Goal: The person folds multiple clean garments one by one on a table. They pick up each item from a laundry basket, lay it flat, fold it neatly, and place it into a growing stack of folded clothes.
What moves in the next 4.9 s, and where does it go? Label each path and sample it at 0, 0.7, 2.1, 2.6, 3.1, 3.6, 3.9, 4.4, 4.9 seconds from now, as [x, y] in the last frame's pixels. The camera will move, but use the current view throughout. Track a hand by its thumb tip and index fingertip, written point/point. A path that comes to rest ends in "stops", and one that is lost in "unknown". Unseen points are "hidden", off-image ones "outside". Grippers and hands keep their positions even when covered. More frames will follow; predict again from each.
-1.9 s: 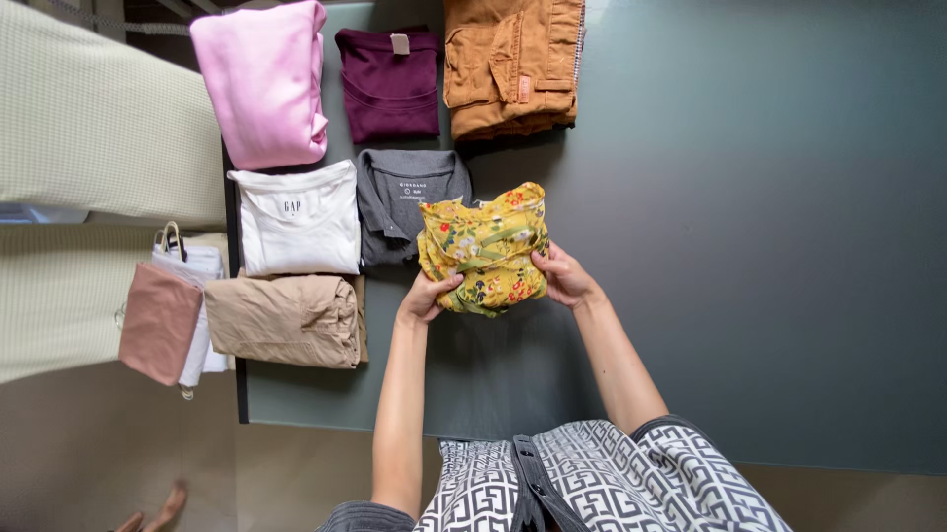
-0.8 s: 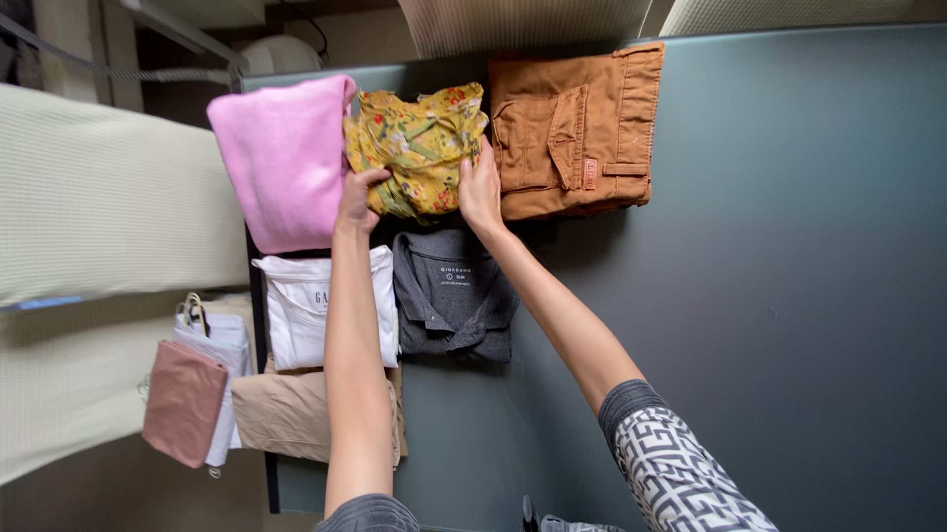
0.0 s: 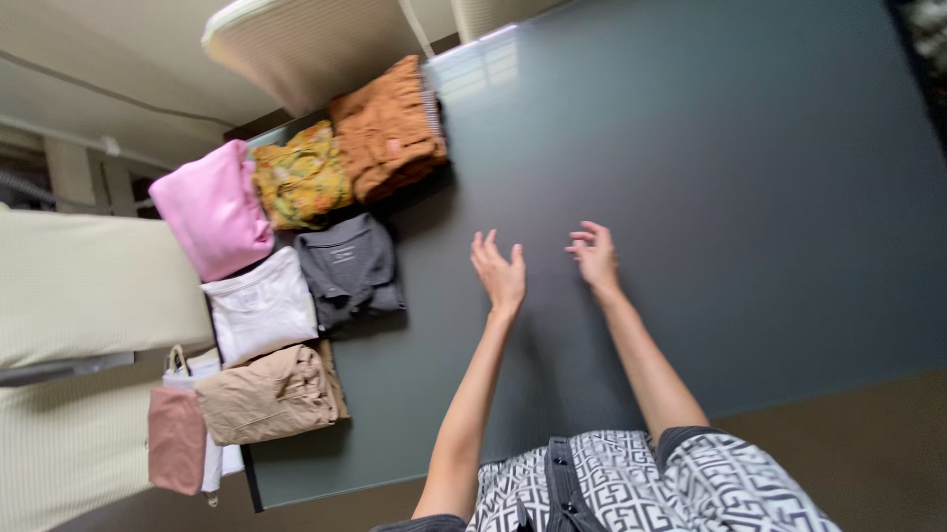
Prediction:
orange FUBU sweatshirt: hidden outside outside outside outside [808, 182] [754, 227] stops
left hand: [518, 248]/[492, 232] [809, 295]/[799, 284] outside outside/[928, 174] [932, 231]/[900, 195] [767, 228]/[734, 226] outside outside outside
right hand: [579, 240]/[585, 222] [853, 315]/[861, 306] outside outside outside outside/[936, 200] outside outside outside

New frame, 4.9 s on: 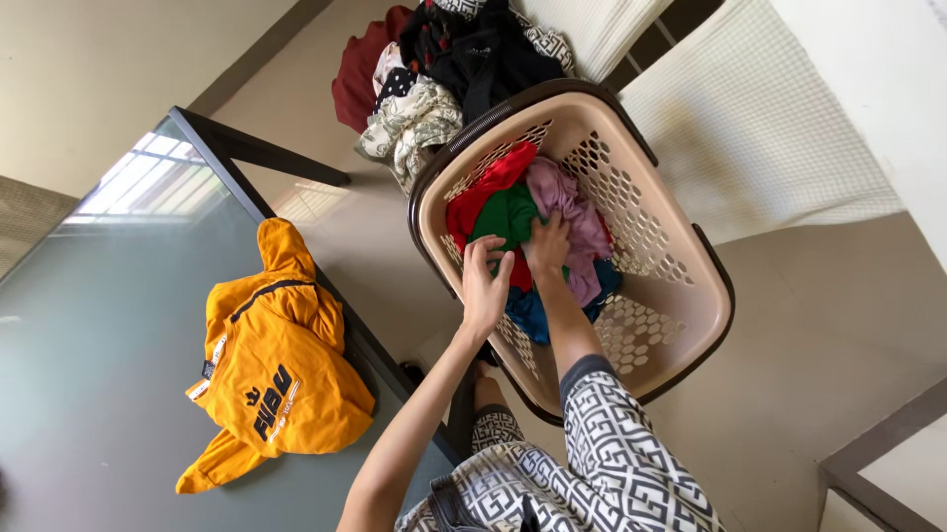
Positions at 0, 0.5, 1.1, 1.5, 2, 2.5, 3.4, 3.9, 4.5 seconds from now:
green T-shirt: [506, 219] [502, 369] outside [202, 500] outside outside outside outside outside
bunch of red and lilac clothes: [540, 199] [558, 214] outside [267, 284] [234, 404] stops
left hand: [510, 253]/[500, 241] [515, 264]/[474, 236] [281, 519]/[156, 488] [337, 372]/[314, 357] [319, 423]/[279, 413] outside outside unknown
right hand: [525, 236]/[535, 215] [569, 246]/[592, 218] [388, 479]/[428, 402] [382, 388]/[389, 334] [301, 419]/[295, 406] outside outside [193, 418]/[208, 407] [231, 390]/[248, 389]

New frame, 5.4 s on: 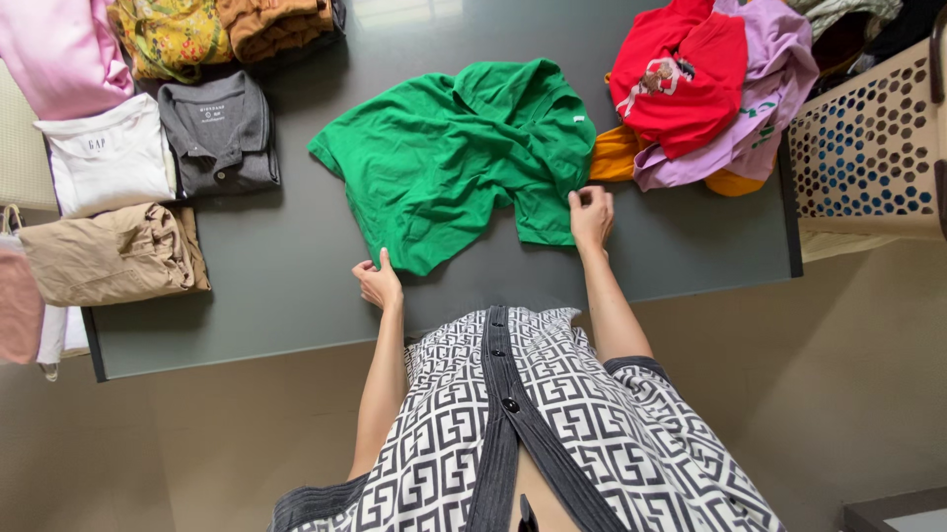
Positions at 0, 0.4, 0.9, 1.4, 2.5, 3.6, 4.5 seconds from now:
green T-shirt: [456, 160] [456, 162] [452, 163] [450, 139] [491, 139] [425, 66] [458, 150]
left hand: [386, 249]/[369, 264] [396, 252]/[398, 257] [383, 263]/[377, 267] [203, 136]/[225, 148] [252, 148]/[261, 154] [221, 174]/[206, 151] [351, 259]/[345, 271]
right hand: [570, 194]/[582, 195] [584, 199]/[589, 202] [569, 206]/[576, 205] [725, 5]/outside [769, 16]/[769, 16] [761, 83]/[752, 83] [595, 231]/[603, 239]

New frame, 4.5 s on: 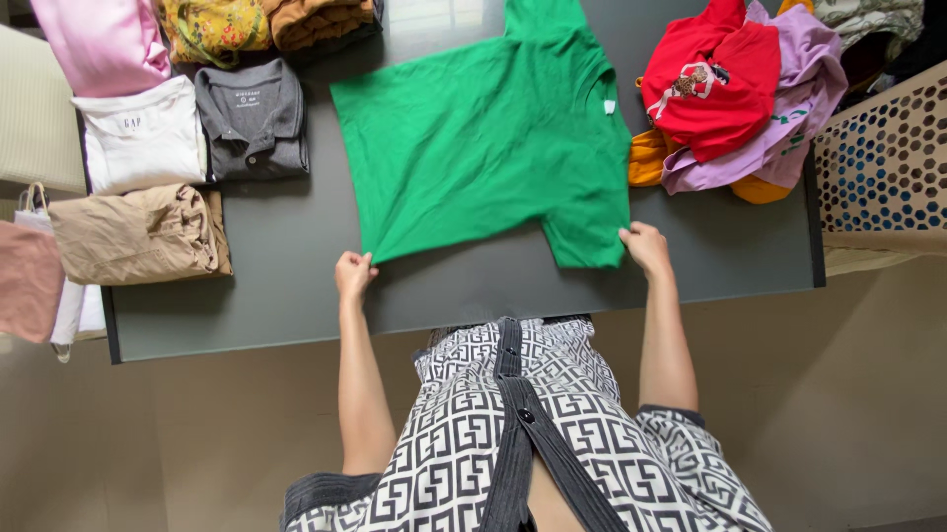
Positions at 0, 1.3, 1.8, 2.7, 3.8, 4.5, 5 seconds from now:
green T-shirt: [485, 145] [454, 126] [457, 118] [466, 195] [454, 206] stops
left hand: [371, 250]/[365, 261] [286, 120]/[292, 132] [326, 211]/[318, 217] [350, 264]/[346, 270] [516, 190]/[507, 184] [527, 229]/[528, 221] [529, 256]/[530, 238]
right hand: [618, 234]/[626, 242] [606, 8]/[600, 16] [611, 121]/[615, 124] [600, 224]/[608, 222] [560, 174]/[579, 163] [601, 221]/[595, 212] [582, 230]/[590, 217]

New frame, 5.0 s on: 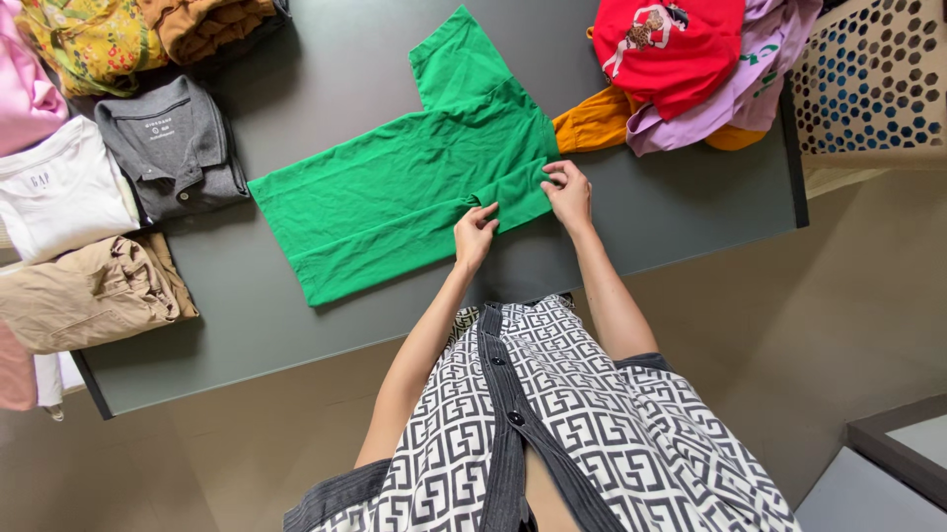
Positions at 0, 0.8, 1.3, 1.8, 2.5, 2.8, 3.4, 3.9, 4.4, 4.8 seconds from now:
green T-shirt: [414, 185] [426, 197] [433, 192] [432, 202] [438, 218] [435, 219] [426, 216] [483, 200] [494, 195] [490, 196]
left hand: [496, 222]/[494, 203] [427, 228]/[403, 201] [294, 191]/[278, 165] [280, 240]/[281, 236] [310, 286]/[314, 274] [321, 262]/[294, 267] [305, 243]/[293, 235] [541, 235]/[513, 188] [461, 230]/[447, 199] [468, 238]/[429, 210]
right hand: [545, 185]/[551, 170] [530, 198]/[543, 173] [510, 77]/[518, 72] [537, 92]/[540, 98] [571, 194]/[578, 185] [547, 155]/[561, 157] [431, 266]/[415, 232] [558, 154]/[532, 164] [549, 170]/[552, 163] [534, 183]/[545, 178]

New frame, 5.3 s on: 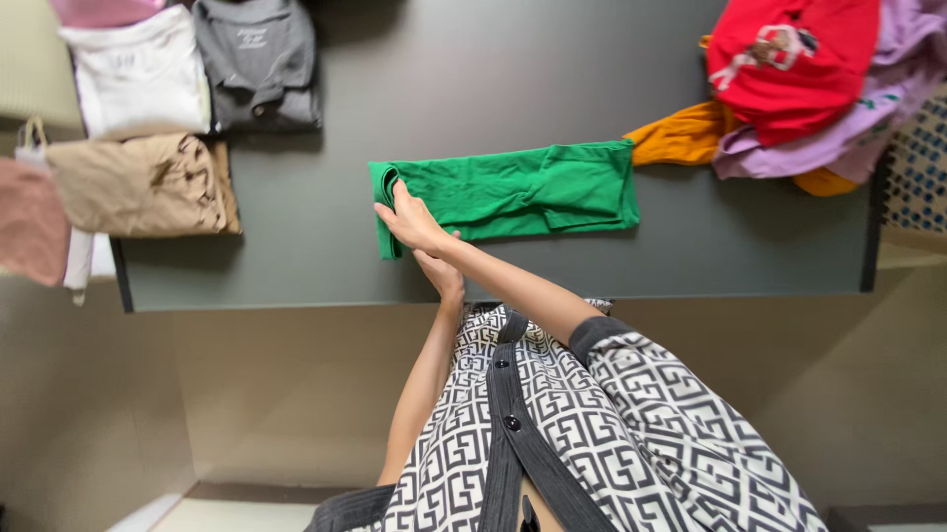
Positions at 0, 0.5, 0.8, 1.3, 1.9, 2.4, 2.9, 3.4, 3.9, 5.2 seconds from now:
green T-shirt: [506, 195] [486, 194] [510, 189] [529, 194] [571, 178] [572, 173] [560, 173] [567, 128] [552, 156] outside
left hand: [453, 235]/[429, 237] [343, 202]/[326, 222] [408, 205]/[388, 194] [433, 221]/[405, 217] [568, 224]/[548, 192] [550, 170]/[536, 137] [530, 189]/[508, 187] [566, 194]/[597, 158] [532, 181]/[521, 179] [525, 41]/[505, 30]
right hand: [379, 203]/[398, 195] [429, 219]/[422, 186] [453, 200]/[454, 193] [480, 209]/[491, 187] [606, 164]/[598, 164] [580, 181]/[593, 145] [591, 191]/[594, 173] [625, 120]/[584, 125] [583, 156]/[576, 137] outside

